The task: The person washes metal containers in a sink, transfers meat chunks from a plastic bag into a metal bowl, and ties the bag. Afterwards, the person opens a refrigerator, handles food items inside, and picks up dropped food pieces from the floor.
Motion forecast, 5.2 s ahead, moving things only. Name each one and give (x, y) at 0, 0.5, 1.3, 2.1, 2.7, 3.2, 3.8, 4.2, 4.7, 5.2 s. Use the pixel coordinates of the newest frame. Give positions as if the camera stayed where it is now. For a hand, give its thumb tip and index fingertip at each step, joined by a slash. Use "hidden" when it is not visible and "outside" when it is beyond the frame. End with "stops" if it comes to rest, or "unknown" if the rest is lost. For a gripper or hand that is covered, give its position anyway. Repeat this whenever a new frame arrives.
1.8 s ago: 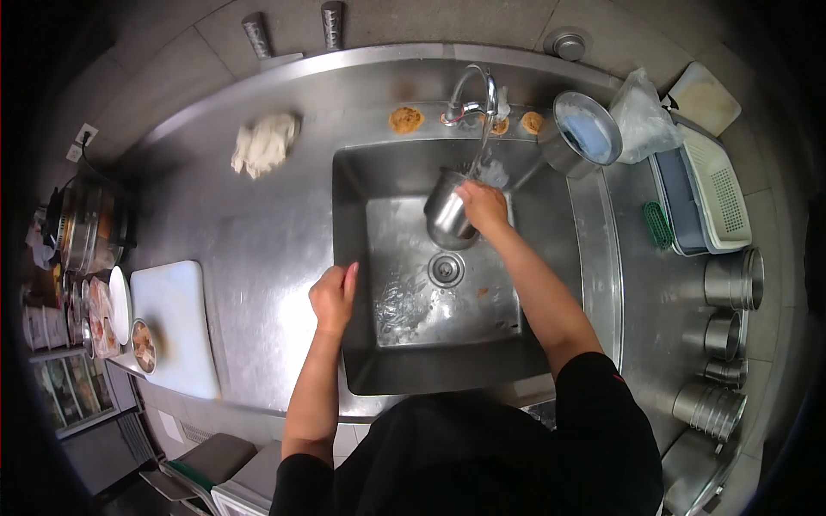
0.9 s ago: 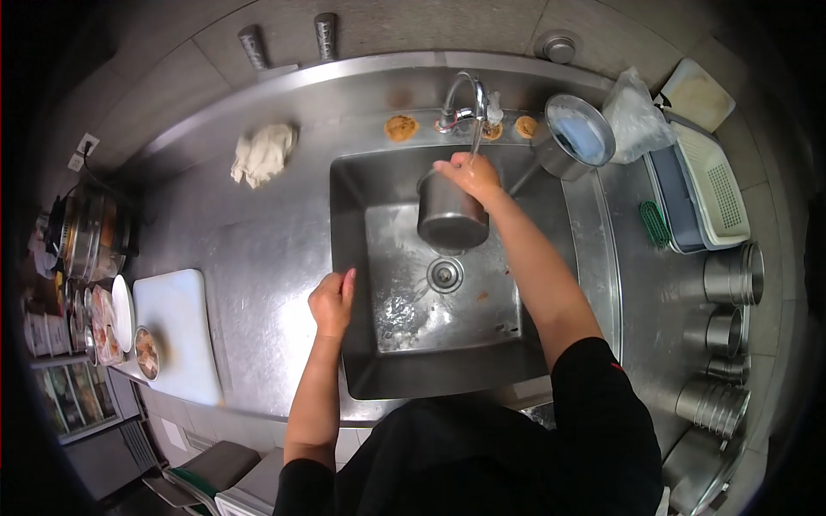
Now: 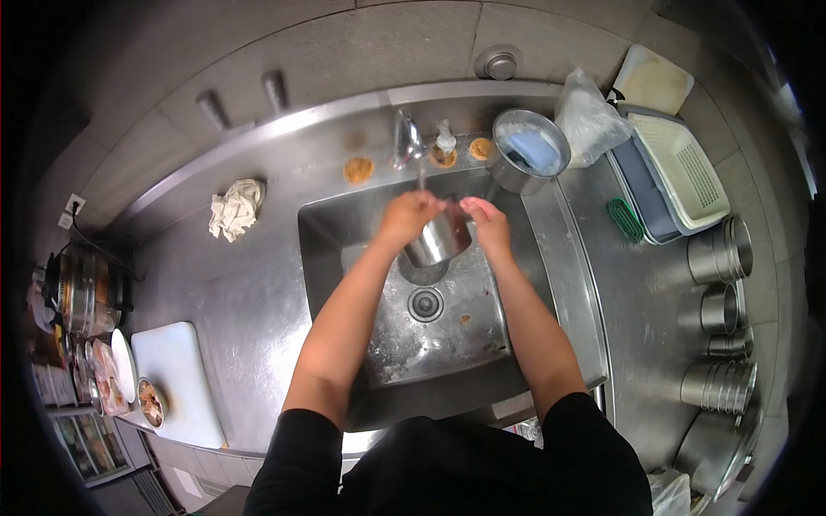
stainless steel pot: (436, 235) (416, 245) (419, 235) (419, 233) (423, 255) (426, 281) (405, 315) (431, 332) (398, 314) (311, 351)
left hand: (442, 202)/(430, 209) (411, 212)/(407, 217) (415, 200)/(408, 207) (405, 198)/(400, 205) (418, 220)/(415, 217) (402, 235)/(405, 244) (350, 311)/(360, 311) (335, 367)/(348, 365) (292, 487)/(301, 487) outside
right hand: (471, 201)/(464, 196) (396, 166)/(401, 188) (440, 216)/(441, 206) (458, 213)/(463, 213) (392, 181)/(395, 183) (436, 159)/(439, 153) (419, 281)/(410, 285) (436, 321)/(424, 321) (392, 312)/(381, 313) (296, 352)/(294, 353)

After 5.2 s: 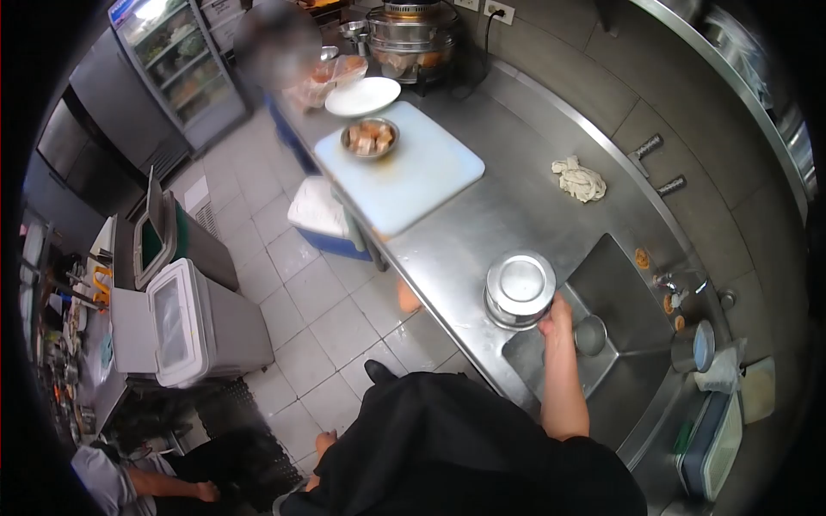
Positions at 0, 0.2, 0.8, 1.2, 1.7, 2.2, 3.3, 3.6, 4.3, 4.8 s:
stainless steel pot: (520, 290) (494, 242) (440, 174) (440, 174) (440, 174) (440, 174) (440, 174) hidden hidden hidden
left hand: (335, 423)/(331, 432) (309, 384)/(310, 396) (308, 357)/(306, 369) (309, 342)/(309, 352) (346, 316)/(339, 325) (312, 313)/(310, 323) (220, 254)/(223, 253) (195, 228)/(199, 230) (135, 157)/(137, 158) (158, 168)/(160, 170)
right hand: (551, 282)/(543, 280) (530, 227)/(522, 227) (412, 229)/(426, 209) (576, 281)/(594, 285) (563, 215)/(579, 210) (579, 254)/(581, 247) (333, 235)/(339, 236) (301, 199)/(304, 202) (252, 158)/(256, 160) (228, 124)/(230, 126)

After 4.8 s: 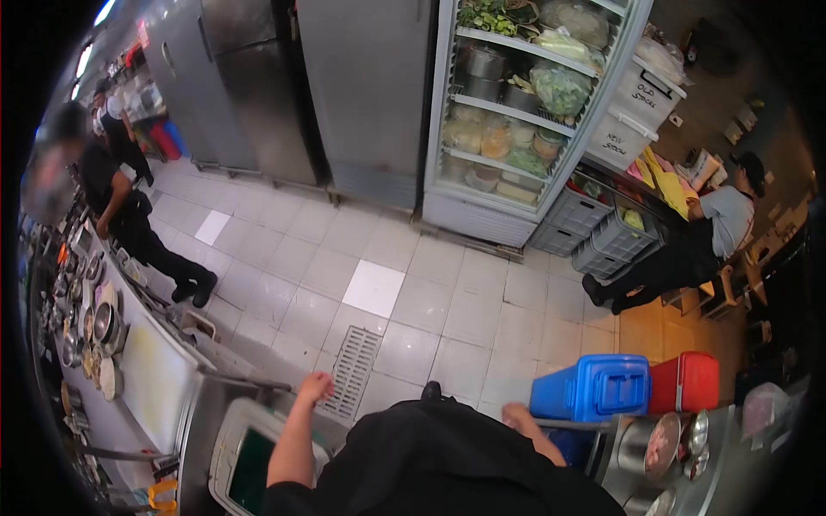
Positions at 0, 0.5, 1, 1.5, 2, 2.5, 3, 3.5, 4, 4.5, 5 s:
steel refrigerator door: (368, 88) (368, 88) (368, 88) (368, 88) (368, 88) (250, 84) (237, 127) (232, 160) (221, 249) stops
steel container of meat pieces: hidden hidden hidden hidden hidden hidden hidden hidden hidden (399, 110) (380, 129)
left hand: (329, 373)/(331, 377) (346, 362)/(342, 368) (333, 240)/(336, 247) (365, 213)/(367, 221) (357, 205)/(358, 212) (324, 183)/(324, 184) (316, 171)/(309, 174) (288, 181)/(282, 191) (322, 181)/(324, 188) (325, 197)/(326, 204) (326, 206)/(326, 214)
right hand: (501, 405)/(501, 412) (441, 234)/(440, 231) (421, 94)/(425, 88) (415, 72)/(429, 68) (411, 74)/(425, 71) (366, 101)/(368, 98) (361, 133)/(362, 136) (379, 136)/(380, 139) (391, 130)/(395, 120) (393, 114)/(400, 114) (383, 134)/(387, 131)

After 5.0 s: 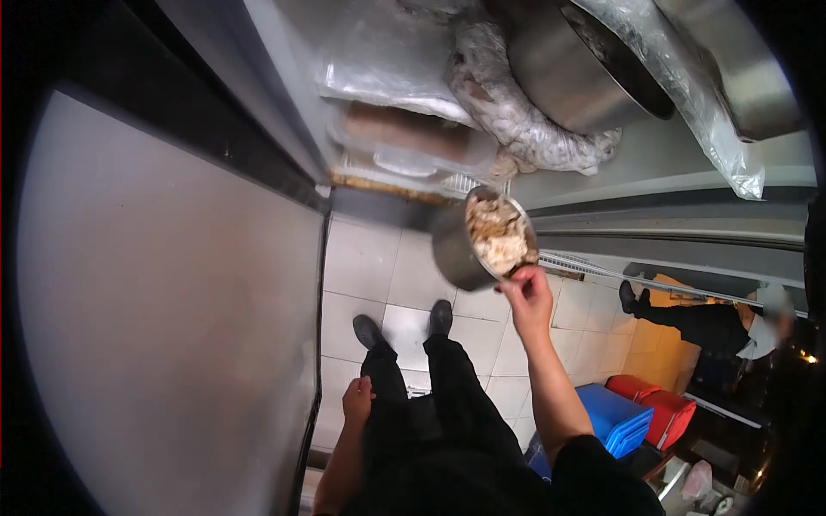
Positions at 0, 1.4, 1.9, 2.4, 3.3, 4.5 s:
steel container of meat pieces: (484, 240) hidden hidden hidden hidden (425, 38)
left hand: (366, 375)/(368, 380) (408, 338)/(405, 338) (407, 317)/(404, 318) (404, 310)/(401, 313) (407, 315)/(402, 317) (405, 363)/(399, 364)
right hand: (503, 280)/(515, 275) (454, 259)/(451, 252) (515, 101)/(525, 94) (514, 95)/(526, 80) (530, 85)/(544, 72) (531, 280)/(539, 249)

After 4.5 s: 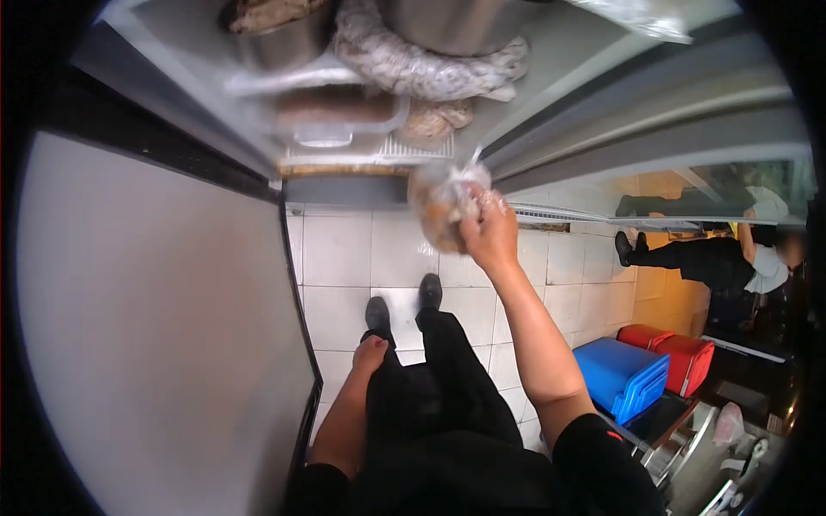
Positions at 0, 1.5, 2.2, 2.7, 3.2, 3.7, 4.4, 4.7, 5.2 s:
steel refrigerator door: (161, 310) hidden (401, 11) hidden hidden hidden hidden hidden hidden
clear plastic bag of meat chunks: (447, 204) (533, 453) (486, 477) (462, 491) (473, 507) outside outside outside outside
left hand: (385, 338)/(381, 341) (391, 386)/(384, 397) (483, 210)/(480, 207) (555, 381)/(559, 377) (595, 433)/(595, 426) (580, 493)/(580, 488) outside outside outside
right hand: (467, 220)/(468, 186) (532, 459)/(541, 453) (491, 487)/(493, 486) (464, 497)/(458, 498) (467, 515)/(462, 515) (483, 506)/(476, 506) outside outside outside

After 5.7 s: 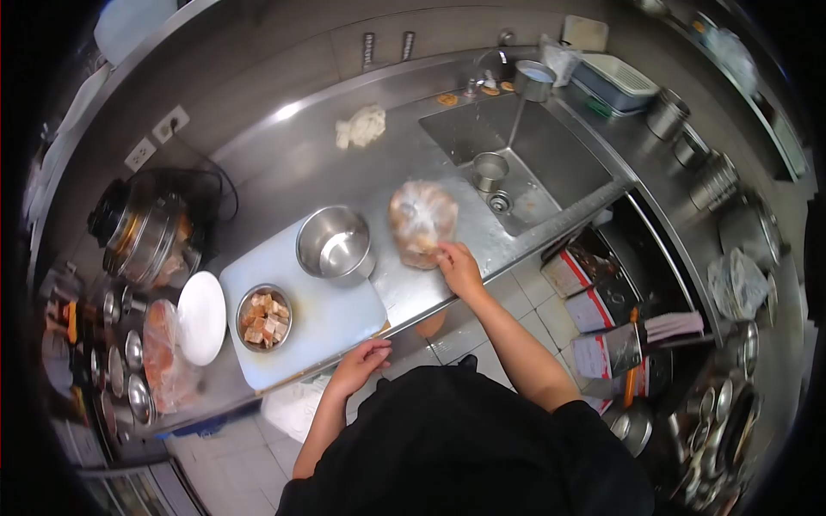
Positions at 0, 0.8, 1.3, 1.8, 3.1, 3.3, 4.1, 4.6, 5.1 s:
clear plastic bag of meat chunks: (422, 223) (420, 207) (440, 206) (450, 209) (444, 215) (444, 212) (452, 209) (453, 206) (463, 192)
left hand: (382, 349)/(387, 342) (428, 217)/(414, 195) (429, 217)/(421, 200) (441, 203)/(436, 195) (434, 204)/(429, 200) (433, 211)/(430, 210) (453, 199)/(435, 184) (427, 188)/(419, 202) (480, 192)/(468, 182)
right hand: (440, 255)/(440, 242) (439, 213)/(442, 210) (455, 190)/(453, 199) (452, 193)/(439, 190) (449, 202)/(440, 189) (446, 201)/(435, 188) (446, 183)/(443, 179) (468, 153)/(453, 152) (467, 156)/(479, 154)

